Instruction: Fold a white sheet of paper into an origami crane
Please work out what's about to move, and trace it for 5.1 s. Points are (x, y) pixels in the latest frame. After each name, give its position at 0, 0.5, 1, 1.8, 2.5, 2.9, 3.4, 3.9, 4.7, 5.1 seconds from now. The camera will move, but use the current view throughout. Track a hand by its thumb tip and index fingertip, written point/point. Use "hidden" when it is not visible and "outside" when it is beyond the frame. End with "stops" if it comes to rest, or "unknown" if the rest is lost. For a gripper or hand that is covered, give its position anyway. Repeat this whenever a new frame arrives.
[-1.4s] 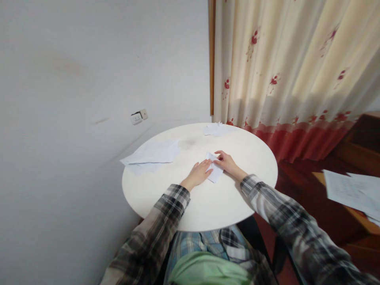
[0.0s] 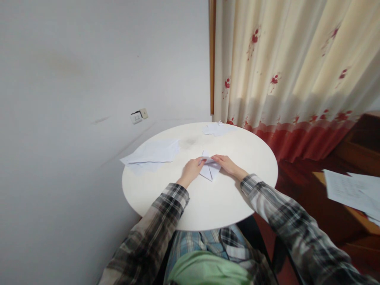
folded white origami paper: (209, 168) (207, 164) (209, 165) (206, 163) (206, 161) (208, 162) (207, 163) (207, 163) (206, 161) (205, 160)
left hand: (206, 161)/(207, 159) (199, 157)/(201, 150) (209, 169)/(216, 166) (209, 168)/(212, 162) (208, 167)/(209, 160) (205, 165)/(209, 162) (205, 164)/(207, 160) (205, 164)/(207, 157) (205, 165)/(204, 155) (205, 165)/(203, 154)
right hand: (213, 158)/(210, 162) (214, 162)/(213, 165) (215, 163)/(210, 162) (217, 164)/(214, 162) (215, 161)/(214, 159) (216, 159)/(216, 156) (217, 163)/(215, 161) (218, 160)/(212, 159) (220, 159)/(213, 156) (216, 158)/(212, 156)

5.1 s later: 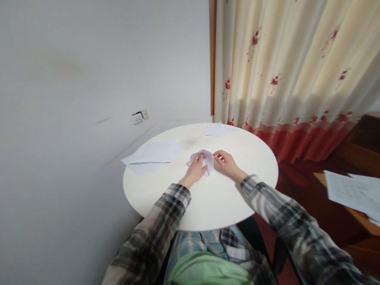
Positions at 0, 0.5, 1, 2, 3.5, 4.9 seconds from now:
left hand: (206, 166)/(204, 155) (208, 167)/(204, 154) (209, 167)/(207, 158) (210, 168)/(211, 161) (211, 169)/(212, 163) (211, 166)/(210, 165)
right hand: (216, 158)/(213, 157) (212, 161)/(214, 164) (211, 163)/(217, 170) (213, 166)/(216, 172) (212, 164)/(216, 169) (210, 168)/(212, 160)

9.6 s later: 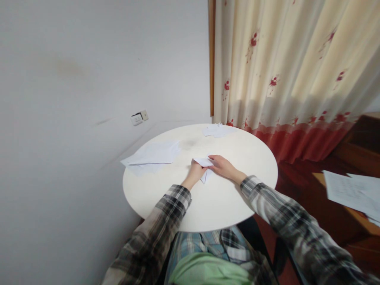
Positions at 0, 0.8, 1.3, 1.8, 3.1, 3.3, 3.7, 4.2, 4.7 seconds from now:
folded white origami paper: (205, 165) (209, 166) (208, 169) (208, 170) stops
left hand: (207, 167)/(209, 163) (212, 167)/(211, 165) (209, 160)/(207, 160) (210, 158)/(211, 158) (206, 156)/(207, 156) (208, 157)/(207, 156) (209, 158)/(206, 153) (211, 161)/(211, 160) (210, 160)/(211, 161)

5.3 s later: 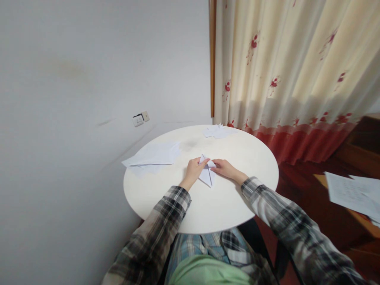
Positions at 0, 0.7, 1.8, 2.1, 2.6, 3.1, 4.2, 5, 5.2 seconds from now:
folded white origami paper: (207, 171) (207, 168) (205, 167) (205, 165) (208, 166) (208, 168) (209, 162) stops
left hand: (209, 160)/(206, 166) (208, 166)/(205, 166) (200, 161)/(197, 154) (197, 163)/(194, 154) (203, 167)/(206, 164) (206, 166)/(206, 163) (209, 171)/(217, 168) (211, 172)/(219, 170) (211, 172)/(220, 171)
right hand: (212, 169)/(208, 164) (213, 167)/(210, 164) (214, 162)/(210, 162) (214, 166)/(211, 162) (217, 166)/(213, 163) (214, 168)/(215, 167) (216, 164)/(216, 163) (215, 161)/(220, 166) (216, 162)/(221, 165)

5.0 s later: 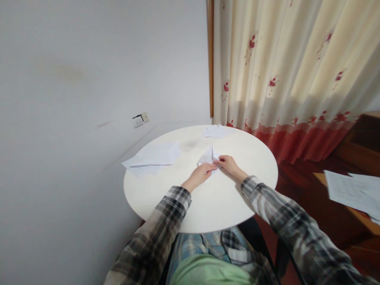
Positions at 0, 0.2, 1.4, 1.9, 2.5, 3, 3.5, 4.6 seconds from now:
folded white origami paper: (209, 160) (210, 160) (209, 160) (209, 160) (210, 161) (208, 173) (208, 174) (209, 171)
left hand: (211, 171)/(219, 169) (211, 172)/(219, 171) (212, 172)/(218, 167) (212, 171)/(218, 169) (212, 171)/(216, 169) (213, 166)/(211, 161) (210, 161)/(210, 163) (206, 169)/(206, 165)
right hand: (215, 161)/(220, 166) (215, 162)/(221, 165) (215, 161)/(219, 164) (215, 163)/(219, 166) (215, 165)/(219, 166) (213, 170)/(215, 171) (212, 170)/(216, 171) (217, 169)/(214, 169)

